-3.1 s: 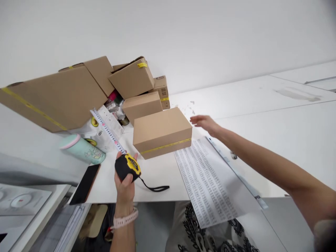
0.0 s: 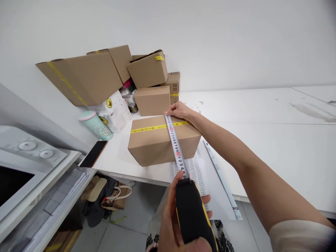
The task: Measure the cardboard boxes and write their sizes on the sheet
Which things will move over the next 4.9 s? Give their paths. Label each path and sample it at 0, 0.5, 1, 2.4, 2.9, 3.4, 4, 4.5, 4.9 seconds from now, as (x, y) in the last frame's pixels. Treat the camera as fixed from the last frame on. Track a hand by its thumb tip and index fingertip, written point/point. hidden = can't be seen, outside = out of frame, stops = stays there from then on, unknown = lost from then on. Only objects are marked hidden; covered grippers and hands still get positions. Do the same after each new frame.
yellow and black tape measure: (194, 216) (194, 216) hidden (187, 201) (171, 139) (154, 108) stops
black and clear pen: (226, 150) (226, 150) (226, 150) (226, 150) (226, 150) (226, 150) (230, 135) (226, 128) (211, 133)
printed paper sheet: (211, 181) (211, 181) (211, 181) (211, 181) (211, 181) (211, 181) (195, 173) (198, 165) (197, 164)
right hand: (165, 114)/(169, 116) (165, 115)/(169, 116) (200, 95)/(191, 102) unknown

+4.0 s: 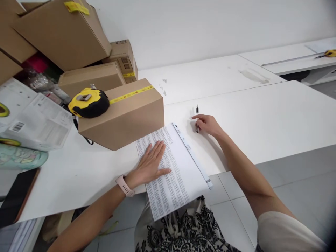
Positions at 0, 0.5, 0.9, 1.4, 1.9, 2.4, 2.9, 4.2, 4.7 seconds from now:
black and clear pen: (197, 119) (188, 116) (172, 124) (173, 118) (173, 119) (172, 120) (174, 119) stops
printed paper sheet: (171, 170) (172, 158) stops
left hand: (171, 170)/(168, 145) (171, 155)/(169, 135) (169, 157)/(170, 138) stops
right hand: (198, 121)/(192, 119) (195, 108)/(185, 114) (169, 128)/(173, 127) (170, 128)/(174, 128) (170, 130)/(175, 132) (170, 131)/(175, 132) (172, 129)/(176, 131) stops

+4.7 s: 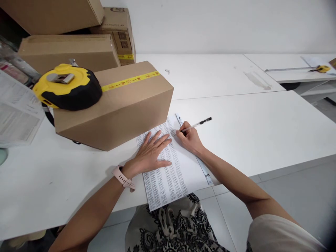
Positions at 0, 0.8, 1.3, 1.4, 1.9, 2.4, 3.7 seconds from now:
black and clear pen: (194, 125) (195, 125) (195, 125) (196, 125) (196, 125) (195, 125) (193, 135)
left hand: (171, 163)/(173, 141) (171, 163)/(171, 141) (171, 163)/(171, 141) (171, 163)/(171, 141) (170, 163)/(172, 141) (170, 163)/(172, 141) (84, 83)/(1, 51)
right hand: (177, 132)/(182, 133) (178, 132)/(183, 133) (178, 132)/(183, 133) (179, 132)/(183, 133) (179, 132)/(183, 133) (179, 132)/(183, 133) (196, 121)/(191, 115)

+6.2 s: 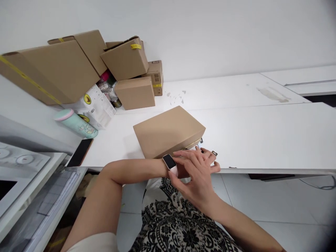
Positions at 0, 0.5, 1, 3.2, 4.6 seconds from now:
yellow and black tape measure: hidden hidden hidden (114, 155) (100, 157)
right hand: (173, 168)/(171, 161) (171, 168)/(169, 158) (211, 156)/(209, 144) (183, 112)/(180, 114) (195, 113)/(188, 109)

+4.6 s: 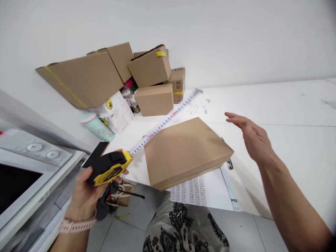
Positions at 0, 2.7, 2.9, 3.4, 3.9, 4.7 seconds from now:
yellow and black tape measure: (108, 168) (121, 168) (129, 160) (122, 142) (148, 165) (191, 202)
cardboard box with yellow tape stripe: (186, 153) (186, 153) (186, 153) (181, 138) (180, 135) (177, 137)
left hand: (98, 165)/(114, 155) (123, 183)/(123, 154) (129, 166)/(131, 148) (120, 149)/(122, 129) unknown
right hand: (229, 131)/(218, 125) (231, 117)/(224, 118) (225, 145)/(215, 142) (221, 138)/(218, 122) (207, 122)/(203, 107) (182, 107)/(184, 109)

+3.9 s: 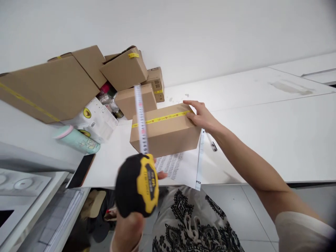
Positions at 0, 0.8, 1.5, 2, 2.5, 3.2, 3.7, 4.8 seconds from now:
yellow and black tape measure: (139, 163) (187, 188) (200, 204) (196, 193) (110, 153) (122, 133) hidden (143, 109)
cardboard box with yellow tape stripe: (166, 130) (163, 132) (163, 132) (163, 132) (163, 132) (149, 111) (156, 117) (156, 117)
black and clear pen: (212, 142) (212, 142) (212, 142) (212, 142) (212, 142) (212, 142) (212, 142) (236, 117)
printed paper sheet: (180, 167) (180, 167) (180, 167) (180, 167) (180, 167) (180, 167) (180, 167) (197, 153)
right hand: (187, 114)/(182, 102) (164, 104)/(166, 106) (161, 108)/(165, 109) (162, 100)/(167, 102) (203, 110)/(198, 111) (176, 121)/(176, 104) (206, 126)/(209, 123) (227, 118)/(226, 116)

